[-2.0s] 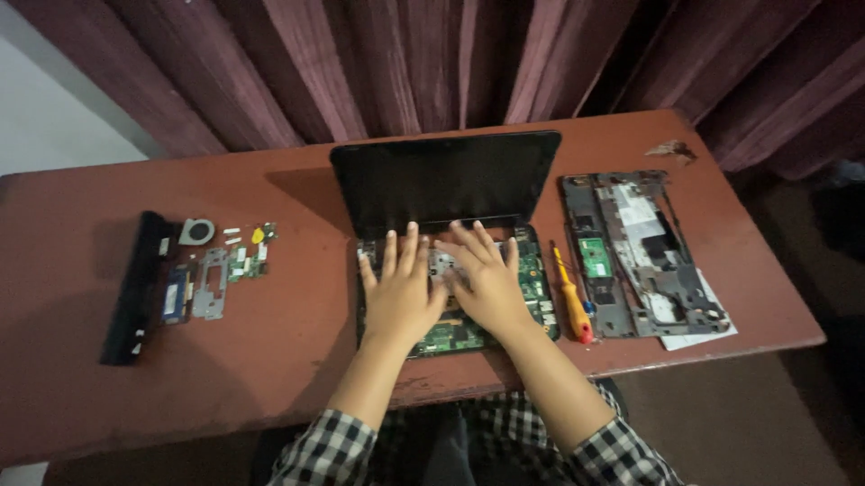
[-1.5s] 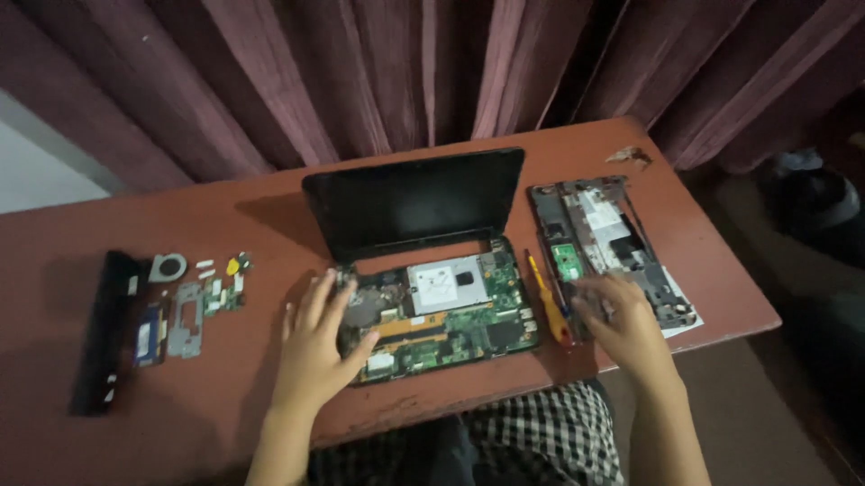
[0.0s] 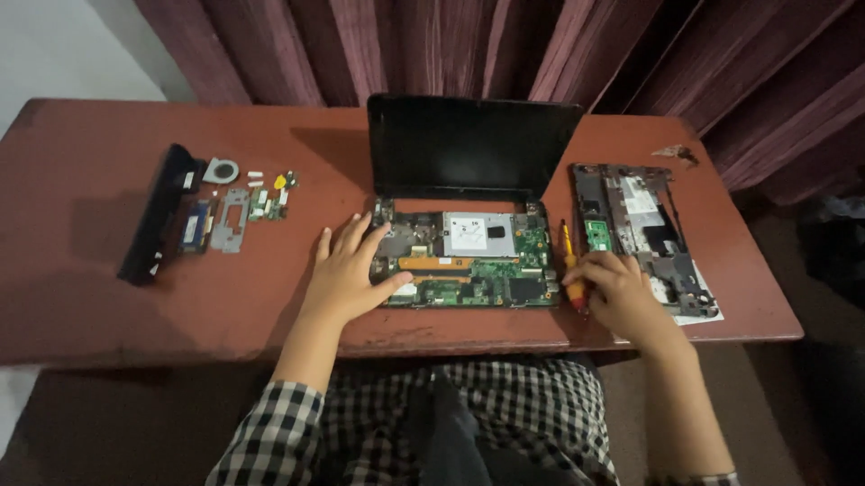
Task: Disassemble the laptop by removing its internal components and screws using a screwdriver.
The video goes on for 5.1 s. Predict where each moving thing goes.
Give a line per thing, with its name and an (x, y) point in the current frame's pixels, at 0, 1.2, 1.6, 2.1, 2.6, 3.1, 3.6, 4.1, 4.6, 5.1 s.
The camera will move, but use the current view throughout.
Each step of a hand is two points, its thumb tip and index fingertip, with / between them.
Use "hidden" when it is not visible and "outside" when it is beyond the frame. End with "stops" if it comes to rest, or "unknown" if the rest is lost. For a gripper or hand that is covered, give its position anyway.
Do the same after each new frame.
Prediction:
yellow screwdriver with red cap: (572, 269) (570, 172) (554, 177) (560, 175) (560, 178) (548, 175) (543, 176) (540, 176) (537, 174) (537, 168)
right hand: (590, 295)/(565, 284) (580, 164)/(611, 132) (563, 170)/(583, 139) (570, 168)/(593, 138) (571, 168)/(595, 141) (533, 172)/(578, 142) (546, 158)/(554, 148) (554, 144)/(546, 142) (562, 141)/(549, 139) (560, 136)/(540, 134)

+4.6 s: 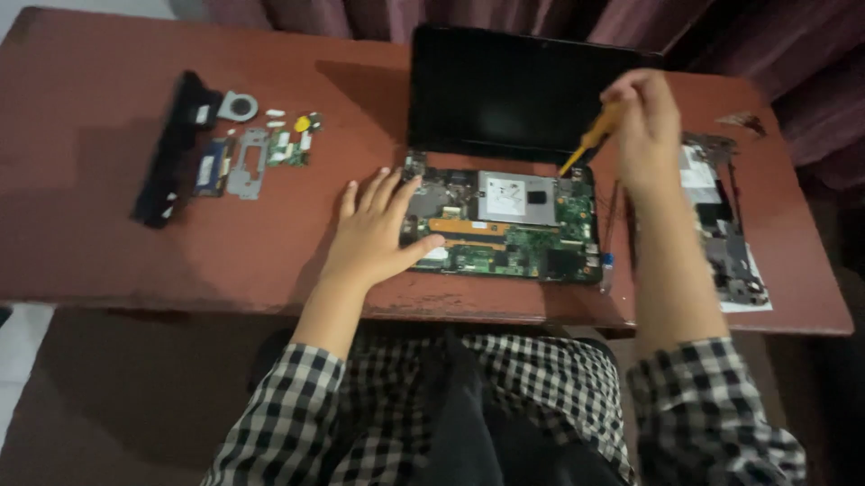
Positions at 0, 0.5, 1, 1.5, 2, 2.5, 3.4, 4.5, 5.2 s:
yellow screwdriver with red cap: (595, 134) (598, 127) (606, 128) (602, 134) (622, 122) (620, 123) (608, 138) (601, 147) (602, 146)
right hand: (629, 96)/(614, 93) (631, 90)/(608, 86) (615, 95)/(610, 100) (607, 113)/(603, 95) (638, 111)/(646, 96) (632, 108)/(646, 95) (614, 129)/(626, 119) (636, 120)/(615, 119) (624, 119)/(624, 102)

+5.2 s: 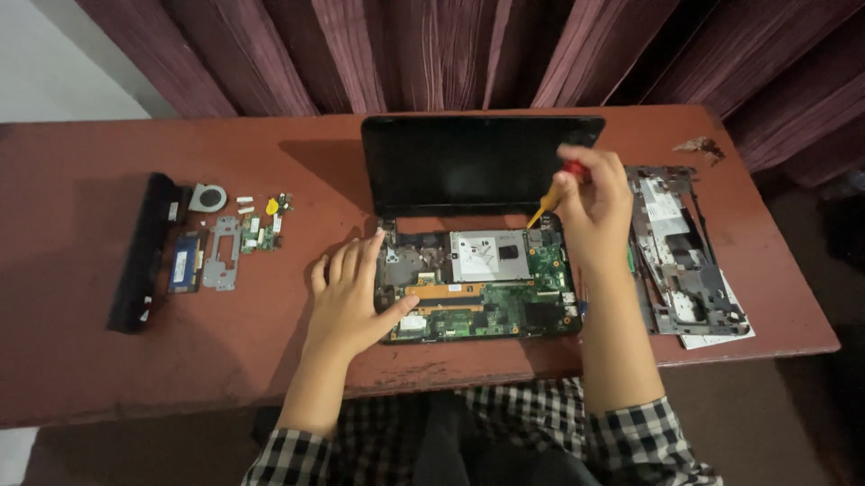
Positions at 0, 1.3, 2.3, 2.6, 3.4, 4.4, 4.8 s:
yellow screwdriver with red cap: (553, 196) (550, 189) (546, 193) (549, 195) (547, 194) (525, 247) (516, 249)
left hand: (418, 300)/(378, 231) (416, 293)/(374, 230) (413, 295)/(373, 232) (414, 297)/(374, 233) (412, 296)/(372, 233) (461, 312)/(448, 270) (414, 306)/(412, 302)
right hand: (570, 169)/(567, 152) (571, 172)/(564, 148) (560, 171)/(555, 152) (562, 175)/(560, 152) (558, 179)/(561, 152) (566, 232)/(578, 199) (558, 237)/(564, 210)

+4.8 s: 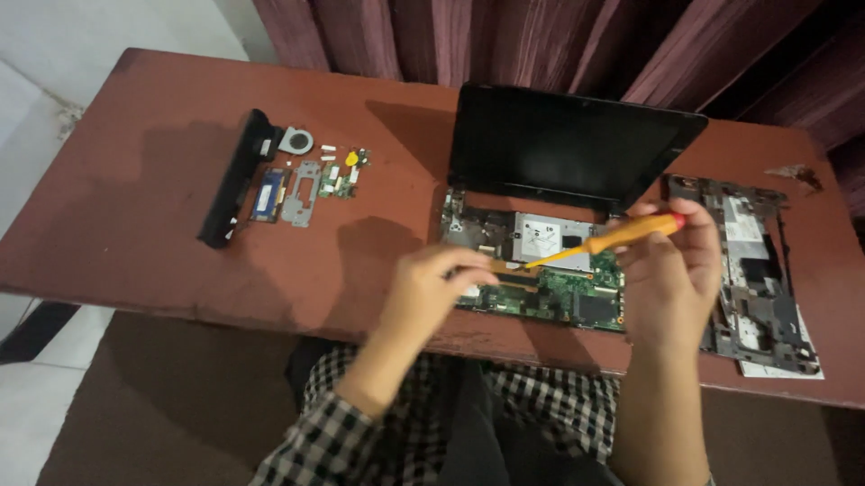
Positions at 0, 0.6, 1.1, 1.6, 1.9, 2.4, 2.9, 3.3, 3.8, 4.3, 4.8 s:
yellow screwdriver with red cap: (605, 240) (727, 242) (748, 249) (716, 245) (720, 260) (721, 265) (733, 272) (684, 258) stops
left hand: (490, 277)/(489, 273) (335, 210)/(334, 199) (318, 208)/(317, 202) (359, 144)/(349, 135) (341, 111)/(348, 99) (339, 126)/(346, 115) (495, 233)/(481, 189) (497, 273)/(485, 208) (496, 272)/(485, 209) (492, 262)/(485, 209) (491, 263)/(483, 208)
right hand: (654, 235)/(670, 208) (749, 248)/(762, 239) (791, 259)/(826, 251) (752, 258)/(769, 248) (754, 276)/(780, 270) (748, 282)/(781, 272) (762, 283)/(817, 269) (701, 261)/(727, 233) (696, 254)/(724, 229) (702, 250)/(724, 228) (705, 248)/(725, 227)

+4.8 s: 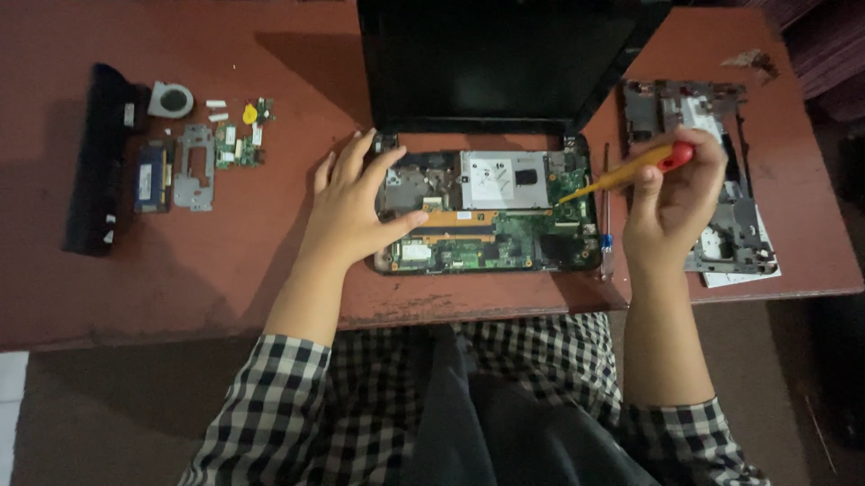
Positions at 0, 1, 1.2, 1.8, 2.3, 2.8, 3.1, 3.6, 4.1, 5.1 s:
yellow screwdriver with red cap: (626, 174) (619, 155) (621, 155) (623, 157) (622, 158) (598, 156) (602, 154) (596, 153) (599, 155) (604, 158)
left hand: (423, 215)/(404, 150) (422, 213)/(403, 149) (423, 212)/(404, 148) (423, 212)/(402, 147) (423, 213)/(402, 148) (424, 212)/(403, 146) (423, 206)/(401, 140) (421, 206)/(398, 141) (425, 215)/(396, 140) (421, 210)/(414, 179)
right hand: (654, 163)/(674, 134) (625, 121)/(669, 117) (638, 120)/(668, 111) (640, 118)/(668, 109) (638, 121)/(664, 112) (599, 154)/(603, 128) (623, 113)/(611, 113) (615, 111)/(599, 109) (620, 131)/(622, 93) (635, 137)/(634, 116)

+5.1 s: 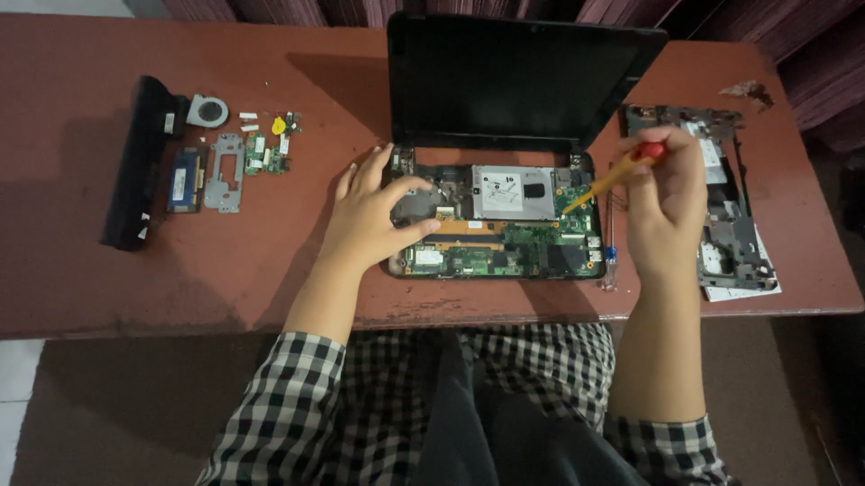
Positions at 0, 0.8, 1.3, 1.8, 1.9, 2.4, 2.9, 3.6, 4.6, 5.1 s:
yellow screwdriver with red cap: (612, 177) (617, 174) (613, 174) (612, 173) (609, 179) (607, 184) (614, 186) (634, 181) (674, 207) (670, 203)
left hand: (436, 223)/(430, 194) (439, 229)/(428, 195) (438, 229)/(427, 194) (437, 227)/(427, 193) (438, 228)/(428, 195) (437, 231)/(426, 196) (439, 230)/(427, 195) (439, 231)/(426, 196) (527, 228)/(545, 217) (535, 224)/(551, 219)
right hand: (642, 157)/(640, 139) (637, 168)/(641, 124) (636, 164)/(629, 121) (655, 162)/(639, 130) (637, 160)/(628, 146) (619, 159)/(625, 152) (619, 166)/(632, 147) (661, 167)/(678, 130) (723, 219)/(739, 216) (716, 214)/(734, 209)

